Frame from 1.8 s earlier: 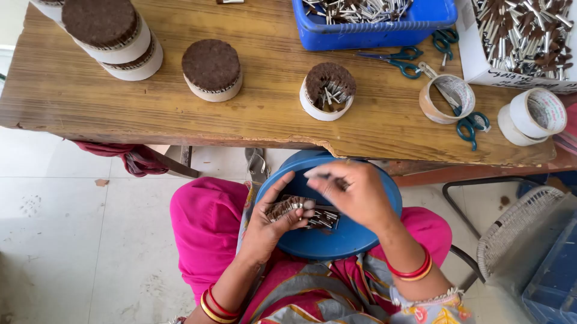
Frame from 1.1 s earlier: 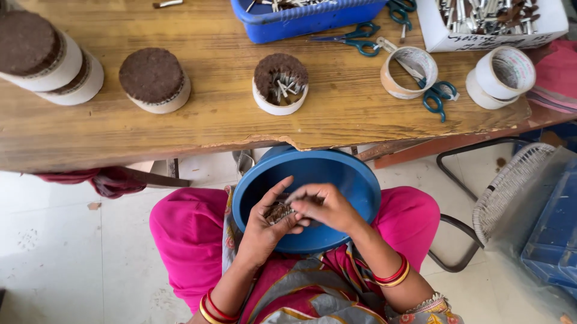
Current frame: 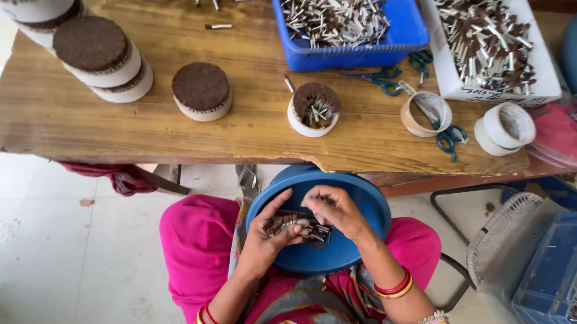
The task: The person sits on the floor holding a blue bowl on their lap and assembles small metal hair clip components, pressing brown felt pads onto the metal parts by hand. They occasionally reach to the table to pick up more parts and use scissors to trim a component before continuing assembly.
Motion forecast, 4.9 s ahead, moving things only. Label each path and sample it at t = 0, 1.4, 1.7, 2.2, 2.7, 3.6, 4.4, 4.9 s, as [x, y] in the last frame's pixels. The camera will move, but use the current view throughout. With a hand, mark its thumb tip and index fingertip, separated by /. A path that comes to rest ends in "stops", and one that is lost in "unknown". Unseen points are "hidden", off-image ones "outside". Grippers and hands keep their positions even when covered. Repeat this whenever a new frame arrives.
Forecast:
bunch of metal pieces with brown tips: [282, 225] [284, 218] [277, 215] [270, 216] [275, 209] [296, 224] [297, 226] [291, 219]
left hand: [297, 228]/[290, 192] [299, 219]/[292, 187] [293, 213]/[285, 184] [282, 210]/[283, 190] [285, 208]/[284, 188] [311, 229]/[304, 191] [314, 230]/[309, 192] [306, 221]/[301, 189]
right hand: [309, 201]/[307, 208] [306, 209]/[302, 206] [297, 204]/[299, 202] [292, 85]/[295, 82] [282, 57]/[283, 56] [320, 210]/[316, 214] [311, 219]/[308, 222] [313, 209]/[309, 207]

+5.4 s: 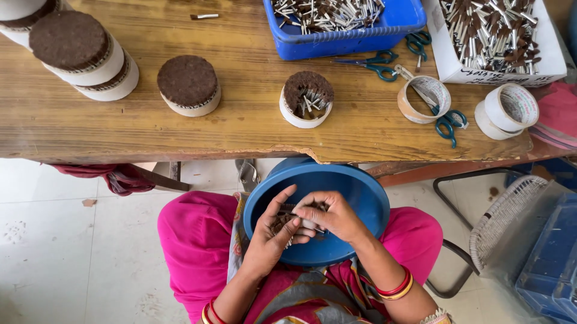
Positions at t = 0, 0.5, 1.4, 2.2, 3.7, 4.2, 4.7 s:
teal-handled scissors: [370, 63] [370, 63] [370, 63] [381, 83] [382, 116] stops
bunch of metal pieces with brown tips: [283, 225] [267, 217] [293, 225] [279, 229] [292, 223] [295, 229] [295, 227]
left hand: [298, 220]/[294, 188] [281, 211]/[283, 190] [304, 213]/[305, 192] [286, 219]/[289, 199] [306, 226]/[300, 190] [312, 231]/[309, 194] [312, 230]/[306, 201]
right hand: [301, 211]/[298, 212] [304, 157]/[303, 153] [324, 179]/[326, 159] [396, 101]/[398, 79] [351, 183]/[347, 180] [334, 199]/[328, 204] [321, 215]/[310, 222]

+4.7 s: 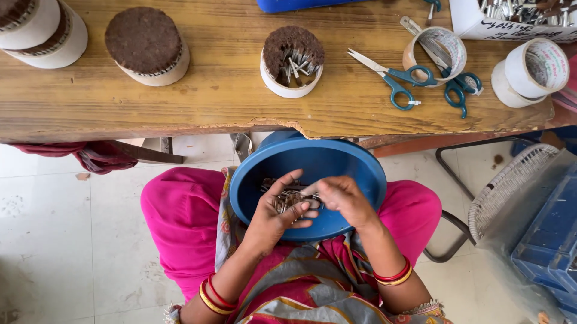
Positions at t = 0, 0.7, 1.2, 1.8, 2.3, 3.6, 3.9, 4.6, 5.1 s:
left hand: [306, 205]/[301, 174] [307, 210]/[300, 169] [303, 204]/[295, 172] [300, 202]/[297, 175] [302, 207]/[294, 166] [292, 200]/[294, 183] [289, 193]/[292, 176] [295, 209]/[288, 171] [297, 206]/[286, 166]
right hand: [316, 189]/[305, 196] [306, 201]/[301, 200] [311, 181]/[309, 184] [314, 184]/[301, 191] [307, 195]/[305, 196] [312, 181]/[305, 182] [303, 192]/[301, 185] [306, 192]/[302, 192] [321, 176]/[319, 183]

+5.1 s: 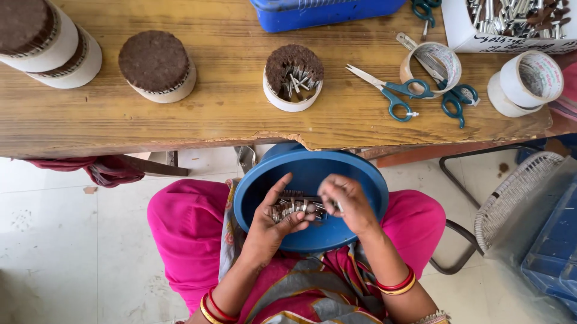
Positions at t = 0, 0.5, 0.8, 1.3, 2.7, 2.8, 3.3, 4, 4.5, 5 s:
teal-handled scissors: [387, 88] [387, 88] [387, 88] [387, 88] [387, 88] [387, 88] [387, 88] [387, 88] [374, 145] [330, 212]
left hand: [301, 215]/[289, 176] [302, 215]/[290, 174] [301, 214]/[287, 172] [305, 219]/[294, 175] [301, 213]/[295, 186] [300, 214]/[295, 187] [303, 217]/[298, 179] [292, 211]/[295, 193] [289, 206]/[289, 182] [300, 218]/[298, 180]
right hand: [324, 185]/[322, 192] [323, 182]/[317, 187] [324, 187]/[321, 189] [313, 188]/[310, 194] [305, 204]/[304, 204] [301, 204]/[302, 208] [309, 196]/[309, 200] [363, 143]/[362, 137] [381, 172]/[384, 134] [359, 231]/[339, 201]

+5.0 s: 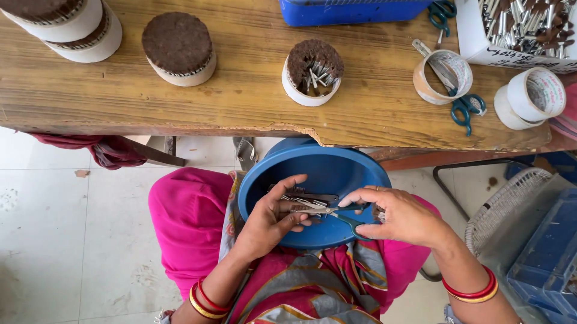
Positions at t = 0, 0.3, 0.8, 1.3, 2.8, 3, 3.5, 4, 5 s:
teal-handled scissors: [334, 212] [332, 214] [394, 148] [426, 107] stops
bunch of metal pieces with brown tips: hidden hidden hidden hidden hidden hidden [327, 80] [315, 137] [297, 215]
left hand: [303, 216]/[303, 179] [306, 221]/[307, 179] [302, 214]/[297, 170] [305, 211]/[297, 165] [267, 63]/[263, 28] [288, 85]/[281, 59] [289, 107]/[267, 74] [316, 225]/[306, 180] [317, 229]/[292, 173]
right hand: [361, 233]/[342, 202] [356, 234]/[336, 206] [407, 173]/[405, 141] [332, 183]/[328, 187] [293, 69]/[310, 75] [300, 79]/[320, 67] [322, 80]/[336, 79] [299, 254]/[292, 219] [302, 212]/[301, 209]

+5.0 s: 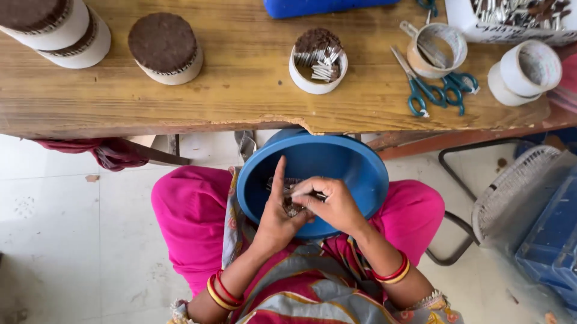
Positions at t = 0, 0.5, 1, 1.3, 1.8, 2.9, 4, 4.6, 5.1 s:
bunch of metal pieces with brown tips: [293, 204] [291, 203] [289, 202] [288, 201] [288, 198] [284, 198] [285, 200] [280, 197] [282, 196]
left hand: [313, 217]/[286, 163] [308, 215]/[303, 184] [307, 207]/[293, 169] [304, 203]/[293, 168] [303, 202]/[296, 169] [298, 201]/[296, 174] [299, 206]/[295, 170] [296, 201]/[292, 170] [297, 200]/[293, 171]
right hand: [297, 201]/[296, 198] [290, 239]/[279, 212] [307, 204]/[304, 197] [308, 193]/[307, 190] [312, 191]/[309, 192] [328, 176]/[326, 188] [310, 187]/[303, 190] [327, 175]/[328, 188] [304, 190]/[302, 190]

